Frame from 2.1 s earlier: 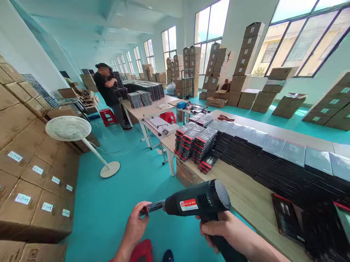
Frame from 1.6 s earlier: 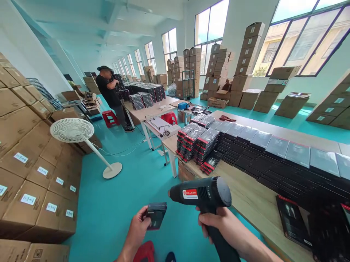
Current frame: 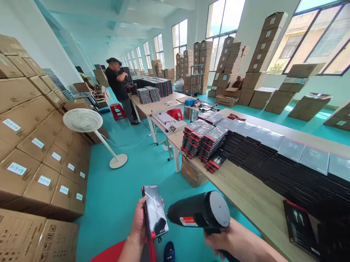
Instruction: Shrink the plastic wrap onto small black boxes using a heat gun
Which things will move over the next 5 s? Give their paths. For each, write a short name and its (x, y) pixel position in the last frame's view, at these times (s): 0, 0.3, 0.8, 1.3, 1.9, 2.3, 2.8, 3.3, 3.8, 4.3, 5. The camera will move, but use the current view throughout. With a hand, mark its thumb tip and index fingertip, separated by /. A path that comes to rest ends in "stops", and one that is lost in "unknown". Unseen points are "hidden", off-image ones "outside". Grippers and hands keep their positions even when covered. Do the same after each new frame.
black heat gun: (200, 212) (197, 219) (204, 217) (207, 207) (191, 202) (195, 196) (195, 193) (178, 226) (170, 224) (174, 204) (191, 210)
small black box in plastic wrap: (155, 212) (145, 208) (150, 206) (158, 202) (152, 208) (148, 209) (148, 210) (145, 219) (143, 227) (149, 211) (151, 207)
left hand: (149, 197)/(156, 196) (138, 200)/(143, 198) (138, 203)/(141, 203) (155, 209)/(155, 200) (155, 212)/(155, 205) (148, 211)/(147, 207) (148, 213)/(146, 206) unknown
right hand: (207, 240)/(209, 240) (200, 244)/(196, 239) (200, 246)/(196, 245) (208, 234)/(205, 231) (194, 228)/(191, 220) (198, 218)/(195, 213) (195, 215)/(191, 210) (195, 256)/(189, 246) (186, 250)/(182, 241) (182, 227)/(179, 219) (186, 234)/(184, 229)

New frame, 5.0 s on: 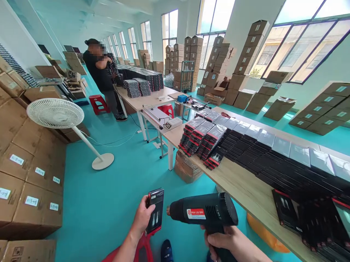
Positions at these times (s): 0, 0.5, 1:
black heat gun: (207, 211) (192, 189) (185, 227)
small black box in plastic wrap: (155, 211) (149, 218) (139, 214)
left hand: (154, 204)/(152, 196) (145, 204)/(148, 197) (133, 206)/(134, 201)
right hand: (207, 237)/(201, 232) (191, 208)/(188, 204) outside/(188, 258)

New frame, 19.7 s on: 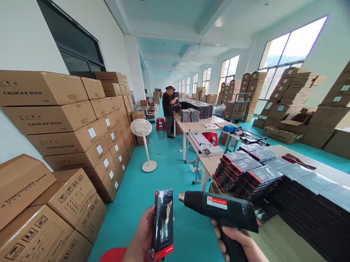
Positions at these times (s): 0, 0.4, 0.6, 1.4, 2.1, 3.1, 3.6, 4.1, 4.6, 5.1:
black heat gun: (224, 209) (217, 202) (209, 197) (190, 228) hidden hidden (178, 246) (168, 239) (188, 222) (198, 191)
small black box in plastic wrap: (163, 223) (163, 221) (164, 223) (156, 204) (157, 205) (150, 203) (154, 210) (153, 207) (148, 217) (152, 214)
left hand: (159, 204)/(166, 208) (160, 203)/(167, 209) (161, 203)/(168, 209) (153, 198)/(158, 199) (152, 197)/(160, 197) (143, 193)/(152, 186) (150, 199)/(157, 199) (149, 201)/(158, 202) (146, 201)/(155, 201) (149, 200)/(158, 199)
right hand: (221, 227)/(213, 226) (217, 216)/(210, 216) (212, 215)/(204, 214) (196, 250)/(195, 244) unknown

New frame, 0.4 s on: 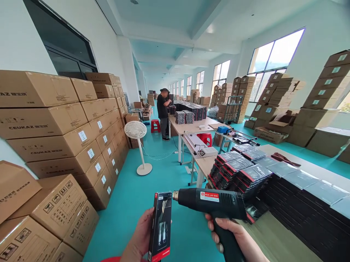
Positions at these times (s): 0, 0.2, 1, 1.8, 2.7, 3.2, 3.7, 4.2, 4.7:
black heat gun: (214, 203) (206, 198) (188, 230) hidden hidden (177, 249) (167, 242) (186, 224) (196, 193)
small black box in plastic wrap: (161, 226) (161, 227) (154, 208) (155, 209) (147, 207) (151, 214) (150, 211) (145, 222) (149, 218)
left hand: (158, 206)/(164, 212) (159, 207)/(165, 213) (150, 202)/(156, 202) (149, 200)/(157, 201) (140, 197)/(149, 189) (147, 203)/(154, 202) (146, 205)/(155, 206) (142, 205)/(152, 205) (146, 204)/(155, 202)
right hand: (214, 217)/(208, 217) (209, 215)/(202, 215) (195, 252)/(193, 246) unknown

